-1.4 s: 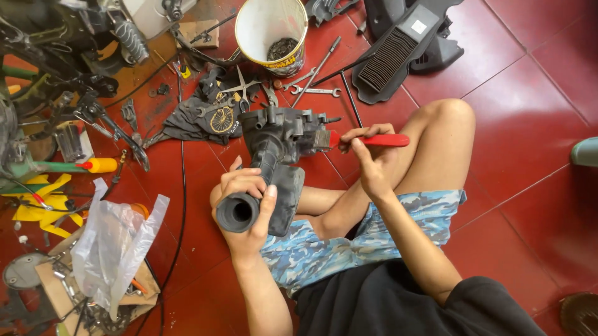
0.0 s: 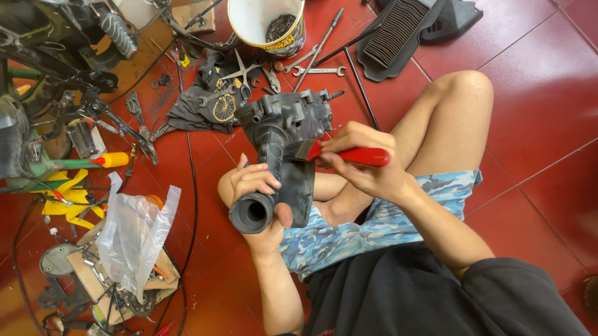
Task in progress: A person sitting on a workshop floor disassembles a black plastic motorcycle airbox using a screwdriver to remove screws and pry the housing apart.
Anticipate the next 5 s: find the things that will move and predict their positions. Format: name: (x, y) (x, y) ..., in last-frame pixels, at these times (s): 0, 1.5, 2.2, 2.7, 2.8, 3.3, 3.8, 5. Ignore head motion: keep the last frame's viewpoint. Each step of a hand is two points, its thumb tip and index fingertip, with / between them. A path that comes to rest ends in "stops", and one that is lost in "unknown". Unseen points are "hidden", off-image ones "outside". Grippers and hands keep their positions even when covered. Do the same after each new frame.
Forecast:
black plastic motorcycle airbox: (280, 147) (263, 159) (266, 151) (267, 148) (267, 148) (273, 147) (276, 144) (261, 150)
red-handled paintbrush: (341, 153) (327, 128) (327, 130) (319, 135) (317, 128) (327, 129) (329, 125) (332, 103)
left hand: (307, 212)/(274, 196) (272, 227)/(252, 216) (286, 221)/(259, 210) (287, 218)/(260, 209) (284, 218)/(260, 207) (284, 216)/(261, 208) (276, 216)/(257, 208) (247, 225)/(235, 219)
right hand: (325, 155)/(323, 155) (313, 124)/(314, 127) (315, 131)/(313, 128) (309, 135)/(306, 135) (314, 132)/(309, 133) (316, 134)/(313, 133) (321, 127)/(319, 124) (324, 102)/(324, 96)

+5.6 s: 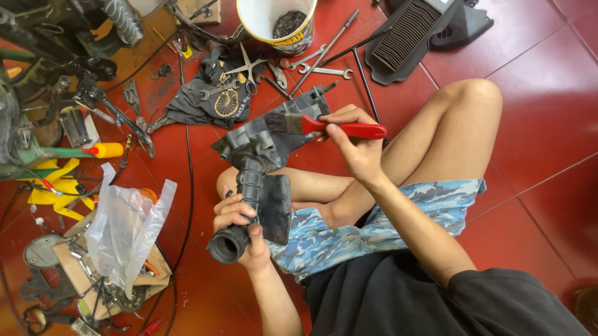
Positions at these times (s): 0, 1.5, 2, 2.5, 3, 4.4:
black plastic motorcycle airbox: (263, 157) (214, 201) (206, 199) (203, 200) (192, 207) (239, 195)
red-handled paintbrush: (327, 127) (291, 200) (290, 197) (290, 191) (281, 178) (342, 151)
left hand: (263, 229)/(246, 223) (270, 224)/(249, 236) (257, 224)/(241, 236) (261, 234)/(238, 235) (241, 230)/(223, 241) (266, 238)/(267, 236)
right hand: (326, 124)/(327, 120) (282, 202)/(283, 201) (286, 198)/(287, 194) (291, 202)/(296, 195) (276, 178)/(277, 180) (341, 142)/(340, 144)

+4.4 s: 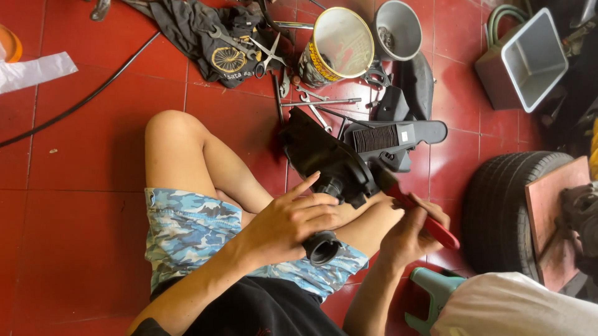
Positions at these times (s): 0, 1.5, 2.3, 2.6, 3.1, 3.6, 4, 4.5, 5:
black plastic motorcycle airbox: (329, 173) (369, 175) (370, 175) (370, 172) (371, 165) (374, 165) (375, 160) stops
red-handled paintbrush: (414, 207) (413, 219) (394, 216) (414, 206) (393, 206) (383, 214) (388, 203) (385, 210) (392, 211)
left hand: (312, 223)/(333, 224) (335, 210)/(305, 194) (345, 194)/(329, 190) (347, 193)/(332, 189) (335, 173)/(316, 169) (335, 172)/(315, 167) (336, 161)/(318, 158) (335, 158)/(317, 156) (334, 151)/(317, 148)
right hand: (421, 201)/(417, 202) (417, 220)/(413, 216) (384, 214)/(387, 211) (406, 201)/(407, 197) (388, 204)/(388, 201) (378, 214)/(379, 212) (383, 202)/(383, 201) (379, 206)/(383, 201) (384, 207)/(384, 206)

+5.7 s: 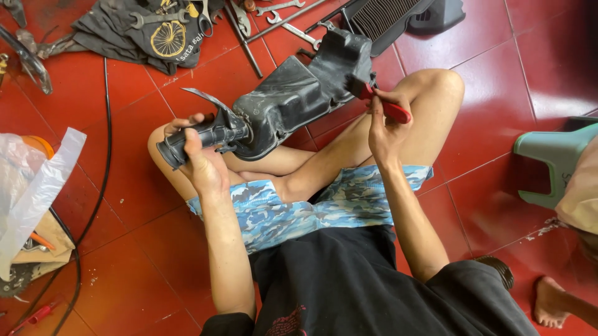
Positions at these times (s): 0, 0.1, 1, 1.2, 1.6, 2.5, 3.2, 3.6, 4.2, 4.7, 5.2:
black plastic motorcycle airbox: (280, 101) (278, 101) (233, 105) (232, 106) (234, 100) (234, 100) (234, 100) (234, 100) (234, 100) (240, 76) (152, 26)
red-handled paintbrush: (381, 101) (364, 103) (306, 103) (309, 93) (302, 104) (311, 106) (315, 84) outside (275, 53) (305, 31) (331, 13)
black-handled scissors: (205, 13) (205, 13) (205, 13) (205, 13) (205, 13) (205, 13) (205, 13) (205, 13) (205, 13) (205, 13) outside
left hand: (188, 127)/(185, 124) (168, 133)/(181, 123) (109, 117)/(137, 102) (110, 116)/(140, 99) (140, 133)/(126, 136) (266, 107)/(236, 87) (258, 114)/(235, 94) (221, 131)/(224, 121) (233, 124)/(222, 118) (219, 83)/(192, 92) (181, 72)/(120, 55)
right hand: (374, 96)/(373, 91) (358, 101)/(357, 96) (300, 103)/(298, 100) (303, 98)/(300, 93) (297, 107)/(296, 102) (306, 105)/(305, 101) (308, 93)/(302, 88) outside (269, 56)/(265, 51) (293, 19)/(288, 10) outside

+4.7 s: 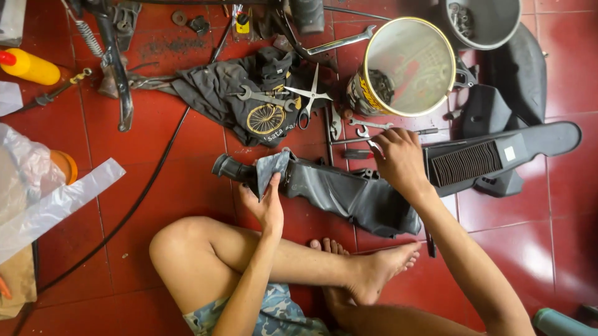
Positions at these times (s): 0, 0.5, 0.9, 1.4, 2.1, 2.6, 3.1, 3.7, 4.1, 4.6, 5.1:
black plastic motorcycle airbox: (322, 189) (305, 157) (275, 194) (246, 182) (273, 157) stops
red-handled paintbrush: (376, 161) (397, 152) stops
black-handled scissors: (311, 95) (320, 95) (349, 112) (324, 175) (298, 126) (299, 130) (274, 136) (285, 140) (307, 116) (293, 127) (293, 127)
metal screwdriver: (277, 92) (277, 92) (277, 92) (277, 92) (277, 92) (277, 92) (277, 92) (277, 92) (277, 92) (296, 92) (318, 91)
left hand: (286, 171)/(256, 166) (277, 168)/(239, 139) (252, 199)/(245, 181) (206, 181)/(236, 147) (265, 150)/(235, 137) (279, 149)/(256, 140) (282, 150)/(250, 140) (288, 154)/(252, 141) (282, 158)/(246, 140) (276, 156)/(248, 142) (273, 153)/(246, 140)
right hand: (373, 149)/(372, 141) (330, 99)/(323, 93) (355, 121)/(343, 105) (339, 181)/(325, 172) (328, 130)/(303, 133) (304, 133)/(303, 136) (283, 142)/(287, 145) (295, 136)/(291, 145) (335, 115)/(323, 110) (265, 88)/(255, 76) (310, 97)/(306, 86)

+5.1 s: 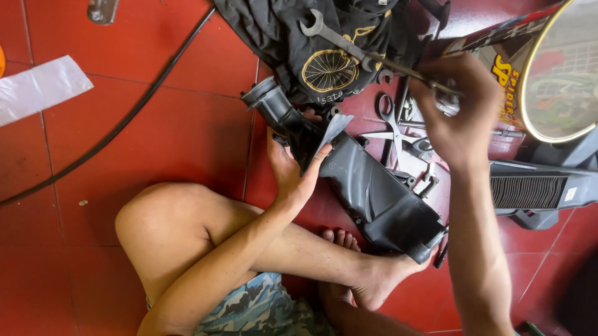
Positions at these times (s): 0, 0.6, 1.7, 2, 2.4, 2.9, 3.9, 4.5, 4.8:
black plastic motorcycle airbox: (348, 171) (336, 164) (332, 166) (332, 165) (332, 161) (334, 163) (348, 155) stops
metal screwdriver: (416, 76) (394, 153) (385, 158) (391, 160) (387, 157) (380, 141) (406, 121) (403, 141) (398, 140)
left hand: (332, 145)/(301, 114) (336, 145)/(302, 112) (337, 143)/(299, 113) (336, 142)/(301, 114) (335, 140)/(301, 114) (337, 142)/(303, 115) (347, 135)/(326, 109) (358, 130)/(342, 111) (356, 128)/(340, 110)
right hand: (417, 89)/(423, 71) (378, 153)/(390, 145) (367, 155)/(374, 146) (377, 158)/(384, 149) (376, 157)/(381, 147) (361, 145)/(372, 125) (399, 127)/(391, 118) (387, 144)/(385, 134) (380, 145)/(378, 135)

